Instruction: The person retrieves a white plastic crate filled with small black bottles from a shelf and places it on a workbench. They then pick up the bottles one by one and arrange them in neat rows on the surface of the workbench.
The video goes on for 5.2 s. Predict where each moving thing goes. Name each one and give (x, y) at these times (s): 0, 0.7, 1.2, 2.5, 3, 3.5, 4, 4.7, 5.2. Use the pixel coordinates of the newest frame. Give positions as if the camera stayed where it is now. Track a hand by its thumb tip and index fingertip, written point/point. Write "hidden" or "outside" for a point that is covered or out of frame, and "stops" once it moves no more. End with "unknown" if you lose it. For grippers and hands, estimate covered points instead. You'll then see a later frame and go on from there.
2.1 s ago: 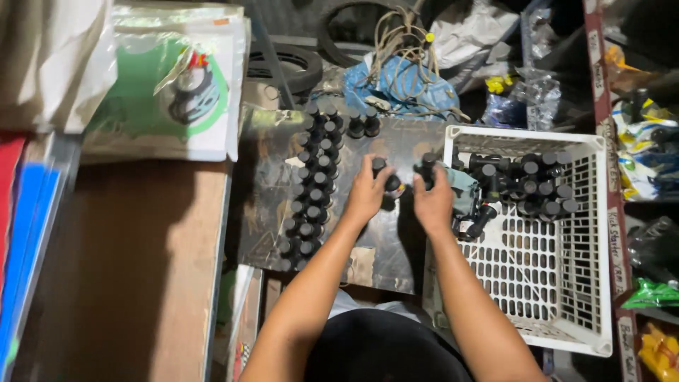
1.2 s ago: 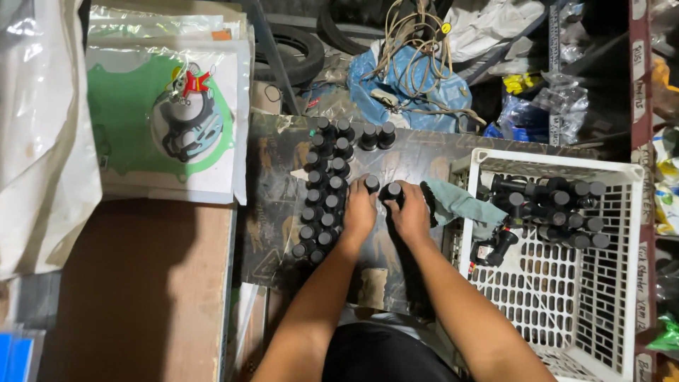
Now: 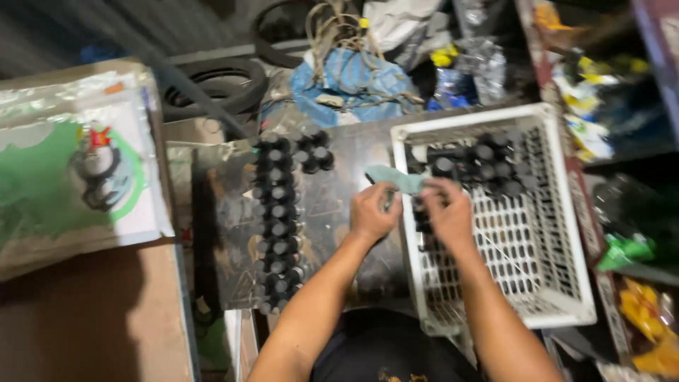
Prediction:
small black bottle: hidden (455, 227) (465, 234) (329, 213) (306, 201) (304, 191) (308, 181) stops
small black bottle: hidden (465, 220) (469, 225) (349, 182) (332, 201) (325, 192) (325, 178) stops
left hand: (398, 195)/(398, 190) (430, 227)/(425, 226) (456, 246)/(447, 224) (347, 207)/(330, 196) (323, 202)/(314, 188) (319, 198)/(306, 188) (335, 212)/(336, 212) (454, 216)/(447, 203) (466, 242)/(454, 210)
right hand: (424, 194)/(424, 186) (465, 233)/(454, 210) (468, 229)/(466, 209) (347, 196)/(356, 174) (333, 209)/(337, 190) (326, 201)/(333, 182) (340, 207)/(348, 188) (455, 228)/(448, 220) (474, 204)/(478, 186)

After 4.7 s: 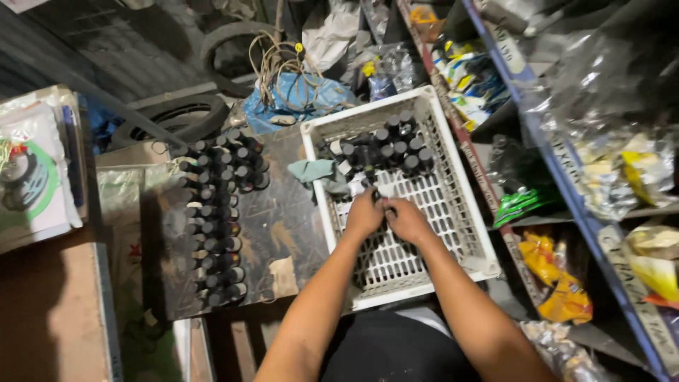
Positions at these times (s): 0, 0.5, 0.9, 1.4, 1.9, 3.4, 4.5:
small black bottle: (376, 197) (384, 201) (382, 209) (350, 183) (262, 175) (256, 206) (249, 200)
small black bottle: hidden (401, 175) (381, 186) (387, 198) (311, 159) (274, 203) (263, 195)
left hand: (381, 200)/(376, 189) (391, 221)/(379, 194) (391, 217)/(382, 203) (364, 188)/(355, 173) (278, 172)/(266, 167) (270, 207)/(262, 201) (383, 172)/(377, 148)
right hand: (386, 211)/(382, 206) (397, 186)/(401, 170) (399, 195)/(394, 170) (400, 200)/(405, 197) (301, 170)/(314, 162) (274, 212)/(283, 195) (412, 168)/(434, 149)

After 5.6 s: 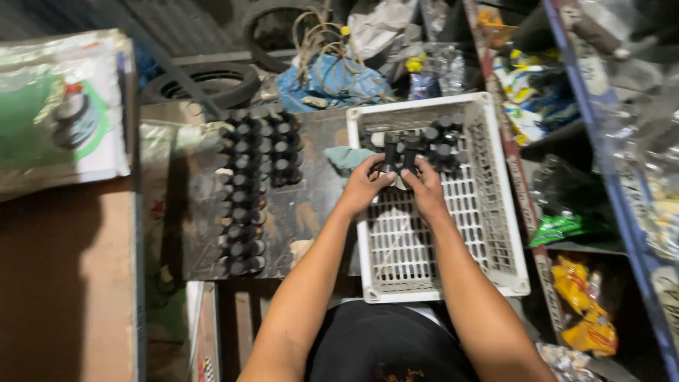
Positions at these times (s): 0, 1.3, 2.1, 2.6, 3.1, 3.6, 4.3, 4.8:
small black bottle: (388, 161) (273, 221) (268, 206) (265, 194) stops
small black bottle: (408, 166) (290, 218) (288, 203) (281, 192) stops
small black bottle: hidden hidden hidden hidden hidden (408, 175) (428, 209) (425, 206)
left hand: (393, 177)/(387, 155) (289, 227)/(276, 213) (282, 213)/(274, 208) (297, 215)/(298, 220) (376, 169)/(358, 140) (374, 181)/(374, 179) (372, 208)/(375, 208) (380, 222)/(376, 218)
right hand: (404, 172)/(407, 160) (295, 230)/(292, 209) (294, 211)/(300, 196) (304, 207)/(308, 194) (383, 165)/(401, 131) (406, 188)/(405, 172) (416, 208)/(421, 200) (413, 205)/(418, 200)

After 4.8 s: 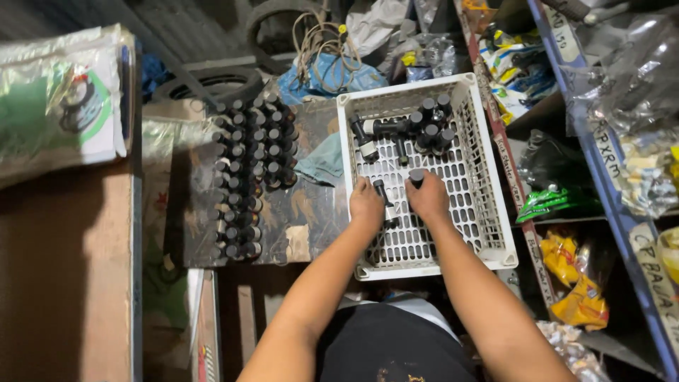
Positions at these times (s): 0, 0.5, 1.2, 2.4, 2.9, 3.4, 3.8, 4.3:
small black bottle: (385, 205) (385, 193) (276, 170) (267, 203) (263, 189) stops
small black bottle: (417, 179) (403, 200) (333, 149) (281, 200) (279, 188) stops
left hand: (377, 200)/(373, 198) (397, 219)/(383, 203) (317, 172)/(304, 154) (291, 213)/(281, 199) (276, 211)/(275, 204) (320, 194)/(328, 194) (410, 151)/(415, 137) (427, 174)/(430, 152)
right hand: (408, 182)/(413, 177) (394, 213)/(405, 195) (317, 146)/(332, 144) (296, 211)/(298, 196) (303, 214)/(308, 197) (351, 162)/(349, 152) (430, 154)/(435, 125) (437, 170)/(434, 156)

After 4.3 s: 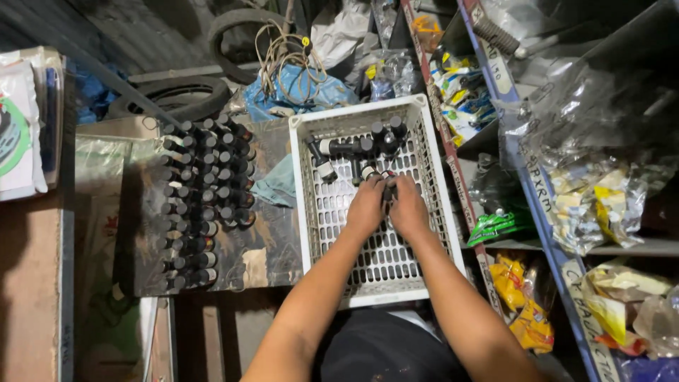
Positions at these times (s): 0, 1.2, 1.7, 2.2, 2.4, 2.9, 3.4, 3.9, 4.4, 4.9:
small black bottle: (370, 175) (265, 202) (219, 241) (228, 246) (229, 245) (232, 239) (220, 230) stops
small black bottle: (389, 183) (319, 202) (248, 238) (253, 244) (253, 243) (254, 236) (237, 228) stops
small black bottle: (321, 164) (321, 164) (321, 164) (321, 164) (321, 164) (321, 164) (321, 164) (310, 148) (323, 152) (298, 156)
small black bottle: (337, 149) (337, 149) (337, 149) (337, 149) (337, 149) (337, 149) (337, 149) (337, 149) (343, 146) (322, 141)
left hand: (384, 203)/(387, 182) (278, 202)/(278, 195) (233, 243)/(226, 238) (243, 246)/(237, 240) (245, 246)/(240, 247) (245, 245)/(244, 252) (250, 216)/(256, 232) (321, 150)/(311, 148) (325, 156)/(316, 156) (302, 160)/(295, 153)
right hand: (395, 199)/(391, 186) (308, 199)/(316, 185) (241, 240)/(247, 230) (254, 253)/(254, 234) (253, 253)/(258, 235) (255, 247)/(263, 232) (264, 222)/(262, 219) (329, 159)/(329, 158) (336, 143)/(334, 157) (336, 137)/(327, 154)

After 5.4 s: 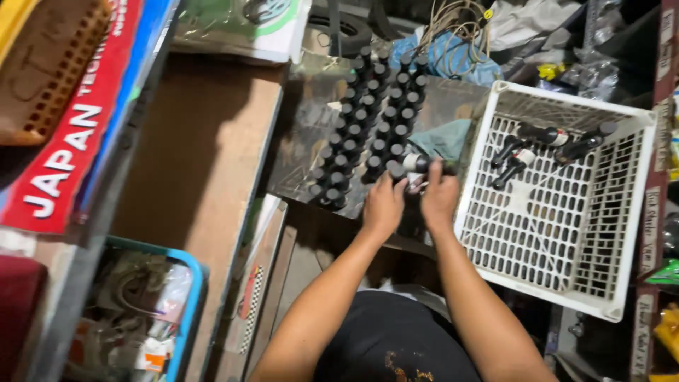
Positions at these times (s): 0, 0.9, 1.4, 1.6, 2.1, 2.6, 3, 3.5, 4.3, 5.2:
small black bottle: (396, 173) (362, 202) (359, 202) hidden hidden hidden (357, 195) (359, 195) (359, 187) (374, 180)
small black bottle: (424, 164) (380, 206) (376, 203) (374, 200) (374, 200) (374, 200) (374, 200) (377, 199) (377, 192) (387, 185)
left hand: (406, 182)/(393, 174) (367, 205)/(360, 198) (362, 207)/(359, 186) (352, 186)/(354, 175) (350, 181)/(346, 161) (361, 183)/(361, 164) (369, 202)/(362, 213) (364, 209)/(346, 195) (364, 200)/(354, 185) (492, 170)/(488, 166)
right hand: (433, 162)/(424, 177) (373, 208)/(382, 198) (387, 213)/(384, 190) (390, 195)/(384, 170) (386, 183)/(367, 160) (399, 188)/(387, 167) (389, 210)/(396, 198) (376, 210)/(384, 192) (378, 206)/(386, 195) (486, 176)/(481, 169)

